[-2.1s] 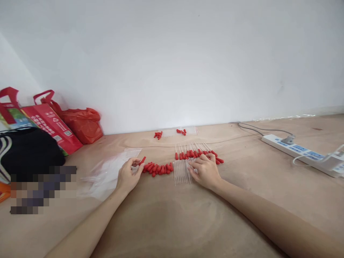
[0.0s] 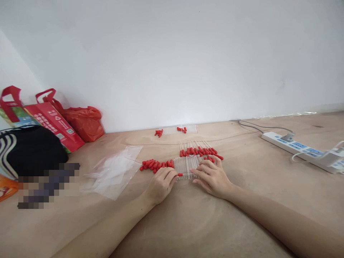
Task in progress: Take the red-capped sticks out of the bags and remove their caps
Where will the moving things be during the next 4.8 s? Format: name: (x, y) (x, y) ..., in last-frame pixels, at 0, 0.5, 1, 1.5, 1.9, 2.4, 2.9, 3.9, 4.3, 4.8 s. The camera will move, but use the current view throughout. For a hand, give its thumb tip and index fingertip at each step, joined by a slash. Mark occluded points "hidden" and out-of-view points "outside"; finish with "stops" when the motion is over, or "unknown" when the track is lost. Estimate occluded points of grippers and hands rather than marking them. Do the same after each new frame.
red cap: (180, 175) (182, 182) (173, 174) (155, 150) (157, 154) hidden hidden hidden hidden hidden
clear glass stick: (189, 174) (190, 182) (197, 168) (186, 163) hidden hidden hidden hidden hidden hidden
red cap: (181, 153) (181, 153) (181, 153) (181, 153) (181, 153) (181, 153) (179, 160) (174, 177) (175, 180) (173, 182)
clear glass stick: (180, 146) (180, 146) (180, 146) (180, 146) (180, 146) (180, 146) (181, 155) (183, 176) (183, 179) (183, 181)
left hand: (177, 177)/(177, 177) (182, 182)/(182, 183) (169, 174)/(174, 172) (154, 153)/(153, 148) (164, 154)/(160, 158) (176, 150)/(171, 156) (177, 149)/(176, 151) (174, 178)/(176, 176) (175, 180)/(176, 181) (171, 180)/(173, 184)
right hand: (194, 180)/(191, 172) (194, 182)/(192, 182) (205, 171)/(200, 168) (187, 163)/(186, 166) (179, 172)/(184, 170) (183, 173)/(186, 169) (210, 164)/(208, 164) (188, 177)/(186, 176) (190, 179)/(187, 179) (192, 180)/(189, 180)

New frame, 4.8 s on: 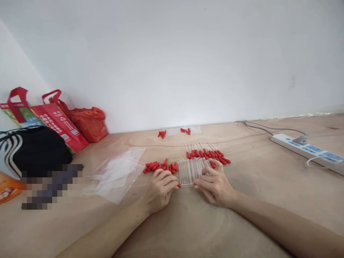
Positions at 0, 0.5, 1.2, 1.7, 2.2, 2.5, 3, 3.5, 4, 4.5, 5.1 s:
red cap: (178, 186) (157, 153) (156, 156) hidden hidden hidden hidden hidden hidden hidden hidden
clear glass stick: (189, 185) (194, 164) hidden hidden hidden hidden hidden hidden hidden hidden hidden
red cap: (189, 156) (189, 156) (189, 156) (189, 156) (180, 158) (175, 160) (180, 182) (182, 186) (183, 188) (160, 167) (155, 162)
clear glass stick: (187, 148) (187, 148) (187, 148) (187, 148) (186, 154) (186, 157) (187, 182) (189, 187) (189, 188) (197, 168) (193, 166)
left hand: (176, 184)/(178, 188) (157, 154)/(158, 150) (163, 152)/(160, 158) (182, 153)/(178, 155) (185, 148)/(183, 150) (175, 161)/(175, 160) (179, 183)/(180, 181) (181, 187)/(184, 186) (181, 187)/(182, 189) (158, 175)/(165, 166) (163, 163)/(160, 162)
right hand: (198, 184)/(195, 184) (196, 166)/(193, 166) (179, 180)/(185, 175) (209, 173)/(210, 176) (212, 171)/(213, 174) (209, 172)/(207, 160) (190, 184)/(187, 180) (191, 187)/(189, 186) (192, 189)/(191, 189) (208, 174)/(200, 170) (195, 164)/(193, 165)

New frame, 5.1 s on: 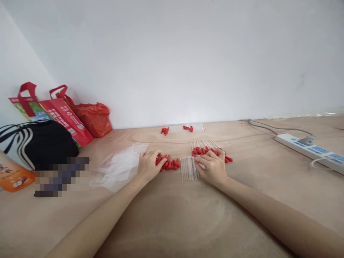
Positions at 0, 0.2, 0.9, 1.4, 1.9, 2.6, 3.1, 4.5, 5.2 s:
red cap: (193, 153) (193, 153) (193, 153) (193, 151) (193, 149) (183, 178) (187, 184) (168, 150) hidden
clear glass stick: hidden hidden hidden hidden hidden (192, 177) (193, 184) (210, 162) hidden
left hand: (165, 158)/(162, 158) (162, 156)/(160, 156) (179, 153)/(178, 154) unknown
right hand: (197, 160)/(195, 161) (191, 165)/(192, 164) (189, 182)/(191, 166) (213, 173)/(212, 172) (214, 170)/(212, 171) (193, 178)/(192, 175) (197, 183)/(197, 182) (214, 161)/(210, 161) (204, 171)/(206, 162)

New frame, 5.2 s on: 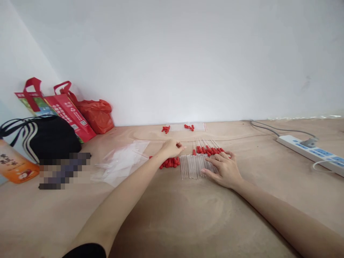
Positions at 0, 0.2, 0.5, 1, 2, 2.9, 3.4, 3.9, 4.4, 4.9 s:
red cap: (194, 152) (192, 155) (188, 161) (181, 173) (185, 179) (171, 173) (158, 148) (154, 151) (154, 152) hidden
clear glass stick: (193, 145) (194, 149) (194, 156) (195, 171) (192, 180) (199, 168) (188, 162) hidden hidden hidden
left hand: (186, 148)/(182, 150) (202, 148)/(193, 150) (203, 147)/(197, 149) (180, 173)/(177, 173) (184, 180)/(183, 180) (167, 174)/(173, 171) (159, 148)/(156, 149) (160, 146)/(158, 153) (158, 146)/(157, 150) (191, 150)/(190, 151)
right hand: (203, 169)/(205, 161) (210, 160)/(210, 159) (219, 154)/(216, 156) (203, 176)/(201, 163) (197, 181)/(194, 180) (208, 172)/(202, 171) (189, 160)/(189, 164) (179, 169)/(186, 167) (194, 163)/(199, 163) (218, 165)/(219, 170)

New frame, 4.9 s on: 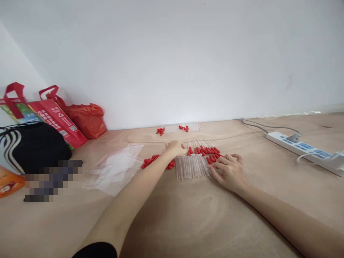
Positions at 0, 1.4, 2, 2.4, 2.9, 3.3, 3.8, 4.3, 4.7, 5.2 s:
red cap: hidden (182, 178) (173, 177) (150, 151) (149, 153) hidden hidden hidden hidden hidden
clear glass stick: hidden (190, 178) (198, 175) (208, 162) (207, 165) hidden hidden hidden hidden hidden
red cap: hidden (188, 150) (188, 150) (188, 150) (188, 150) (188, 150) (185, 143) (179, 176) (183, 181) (183, 184)
clear glass stick: hidden (190, 143) (190, 143) (190, 143) (190, 143) (190, 143) (190, 137) (191, 175) (190, 181) (191, 184)
left hand: (186, 151)/(185, 152) (183, 179)/(183, 176) (174, 178)/(175, 181) (150, 154)/(151, 148) (156, 152)/(154, 154) (187, 149)/(183, 151) (185, 146)/(184, 147) (177, 177)/(177, 178) (184, 182)/(184, 180) (179, 182)/(180, 185)
right hand: (212, 164)/(214, 170) (194, 178)/(191, 177) (202, 177)/(201, 177) (213, 160)/(208, 158) (209, 162)/(206, 161) (206, 165)/(206, 163) (212, 159)/(210, 157) (196, 179)/(192, 172) (195, 181)/(192, 180) (200, 184)/(197, 184)

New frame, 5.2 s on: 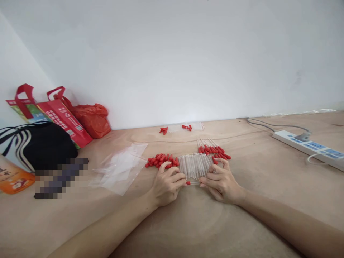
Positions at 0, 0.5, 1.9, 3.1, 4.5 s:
red cap: (188, 183) (166, 147) hidden hidden hidden
clear glass stick: (196, 183) (213, 157) hidden hidden hidden
red cap: hidden hidden (209, 147) (195, 183) (230, 155)
clear glass stick: hidden hidden hidden (188, 183) (181, 166)
left hand: (184, 180)/(185, 184) (164, 151)/(167, 145) (170, 169)/(171, 171) (186, 181)/(186, 184) (185, 170)/(186, 167)
right hand: (204, 183)/(201, 183) (218, 157)/(214, 155) (209, 145)/(210, 149) (198, 184)/(196, 184) (230, 153)/(231, 158)

